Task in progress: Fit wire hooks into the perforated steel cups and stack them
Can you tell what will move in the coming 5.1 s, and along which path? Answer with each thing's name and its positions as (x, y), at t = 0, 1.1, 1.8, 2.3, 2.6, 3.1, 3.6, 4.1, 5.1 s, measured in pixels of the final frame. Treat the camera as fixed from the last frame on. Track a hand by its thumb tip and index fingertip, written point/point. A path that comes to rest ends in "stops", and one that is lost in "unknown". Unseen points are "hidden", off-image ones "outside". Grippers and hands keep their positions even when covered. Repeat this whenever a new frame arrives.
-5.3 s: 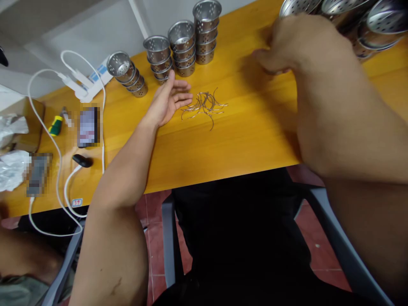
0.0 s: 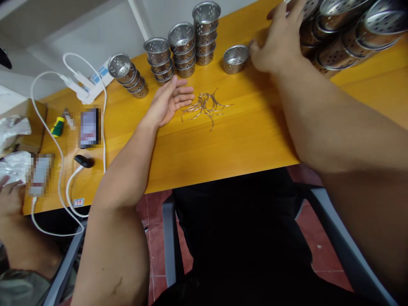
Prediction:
perforated steel cup: (305, 10) hidden (184, 76) (181, 87) (181, 88) (180, 87) (178, 83) (180, 89) (233, 47)
perforated steel cup: hidden hidden (170, 91) (173, 102) (172, 102) (172, 101) (170, 98) (172, 98) (172, 94)
left hand: (176, 69)/(184, 83) (173, 67)/(185, 83) (156, 64)/(180, 80) (157, 66)/(179, 86) (159, 63)/(181, 89) (159, 62)/(183, 86) (153, 67)/(176, 81) (171, 66)/(177, 83) (146, 65)/(175, 85)
right hand: (251, 49)/(270, 18) (211, 64)/(211, 21) (174, 118)/(171, 102) (187, 113)/(173, 101) (187, 112)/(185, 109) (183, 107)/(186, 100) (185, 108)/(195, 99) (180, 111)/(185, 100) (236, 54)/(235, 50)

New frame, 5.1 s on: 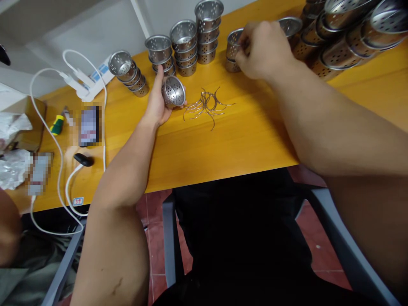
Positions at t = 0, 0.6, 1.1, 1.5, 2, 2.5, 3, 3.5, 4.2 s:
perforated steel cup: (173, 92) (174, 92) (175, 95) (178, 97) (180, 94) (176, 87) (183, 87) (241, 28) (238, 34)
left hand: (147, 62)/(177, 83) (157, 53)/(177, 81) (147, 54)/(173, 86) (163, 57)/(178, 89) (170, 58)/(178, 88) (161, 53)/(176, 78) (170, 56)/(181, 83) (165, 59)/(180, 83) (171, 61)/(183, 85)
right hand: (239, 52)/(238, 48) (240, 58)/(237, 55) (192, 105)/(177, 101) (186, 112)/(183, 109) (184, 110)/(187, 112) (188, 116)/(192, 112) (187, 105)/(189, 107) (245, 38)/(239, 29) (235, 54)/(231, 47)

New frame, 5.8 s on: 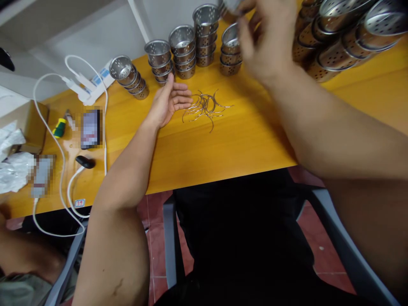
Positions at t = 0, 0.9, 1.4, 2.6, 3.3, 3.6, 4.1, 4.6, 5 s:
perforated steel cup: (230, 68) (230, 68) (230, 68) (230, 68) (230, 68) (230, 68) (230, 68) (229, 69) (228, 52)
perforated steel cup: (230, 57) (230, 57) (230, 57) (230, 57) (230, 57) (230, 57) (230, 57) (231, 58) (231, 41)
perforated steel cup: (232, 40) (232, 40) (232, 40) (232, 40) (232, 40) (232, 40) (232, 40) (235, 45) (233, 28)
perforated steel cup: hidden (184, 95) (187, 95) (184, 77) (237, 27) (236, 27) (238, 27) (241, 26) (236, 11)
left hand: (169, 64)/(185, 89) (162, 63)/(182, 92) (172, 66)/(185, 93) (170, 66)/(178, 84) (174, 66)/(181, 85) stops

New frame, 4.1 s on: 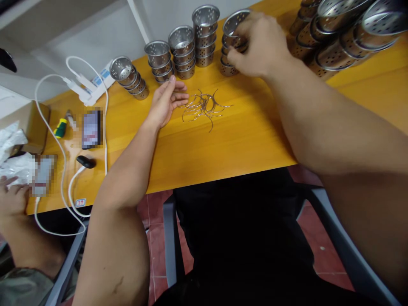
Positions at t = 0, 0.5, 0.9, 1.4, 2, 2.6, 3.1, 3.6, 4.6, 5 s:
perforated steel cup: (229, 70) (227, 70) (226, 52) stops
perforated steel cup: (226, 59) (228, 59) (229, 41) stops
perforated steel cup: (228, 48) (232, 47) (231, 30) stops
perforated steel cup: (236, 28) (238, 28) (234, 13) stops
perforated steel cup: (338, 13) (338, 13) (338, 13) hidden hidden hidden (232, 23) (177, 83) (181, 93) (182, 95)
perforated steel cup: (324, 29) (324, 29) (324, 29) hidden hidden hidden (227, 39) (171, 96) stops
left hand: (172, 67)/(182, 87) (175, 69)/(181, 88) (174, 69)/(181, 88) (175, 70)/(181, 88) (175, 70)/(181, 89) (175, 71)/(181, 89) (176, 73)/(181, 87) (153, 69)/(178, 87) (187, 100)/(182, 88) (187, 102)/(182, 89)

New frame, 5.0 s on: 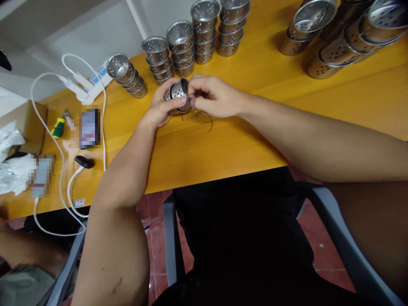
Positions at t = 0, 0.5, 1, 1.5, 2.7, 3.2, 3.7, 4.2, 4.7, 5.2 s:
perforated steel cup: (181, 93) (185, 92) (181, 86) (180, 86) (226, 59) stops
perforated steel cup: (171, 97) (173, 97) (174, 101) (173, 100) (176, 98) (178, 101) (180, 103) (178, 93) (197, 56) (229, 43)
left hand: (186, 100)/(181, 87) (187, 102)/(183, 87) (169, 79)/(178, 84) (160, 71)/(178, 81) (157, 55)/(177, 91) (169, 65)/(182, 94) (169, 67)/(181, 94) (163, 61)/(176, 86) (163, 64)/(182, 87) (167, 66)/(182, 87)
right hand: (181, 108)/(195, 103) (181, 98)/(194, 100) (197, 66)/(207, 82) (188, 98)/(187, 88) (184, 113)/(176, 112) (181, 118)/(188, 115) (180, 123)/(193, 115) (185, 115)/(187, 99) (201, 65)/(205, 68) (233, 59)/(229, 52)

